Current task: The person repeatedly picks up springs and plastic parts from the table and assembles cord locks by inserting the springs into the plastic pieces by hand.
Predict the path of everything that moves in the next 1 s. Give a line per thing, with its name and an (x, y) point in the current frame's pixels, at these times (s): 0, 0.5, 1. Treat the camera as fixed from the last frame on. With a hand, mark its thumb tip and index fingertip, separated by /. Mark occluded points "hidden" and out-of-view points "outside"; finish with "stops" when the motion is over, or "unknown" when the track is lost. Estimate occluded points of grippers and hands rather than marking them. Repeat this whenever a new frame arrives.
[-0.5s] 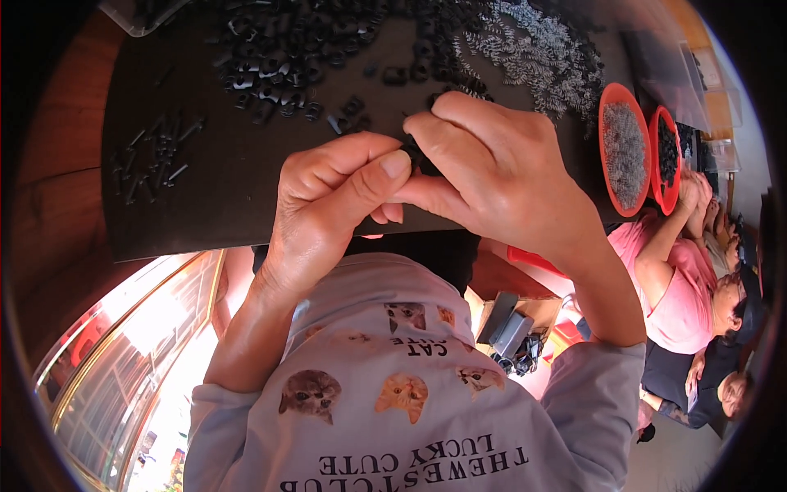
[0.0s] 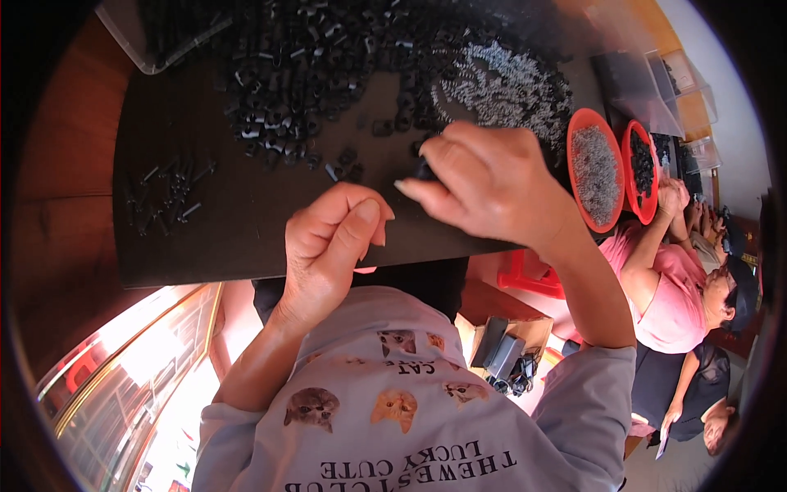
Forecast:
right hand: (415, 188)/(444, 163) outside (381, 100)/(374, 97)

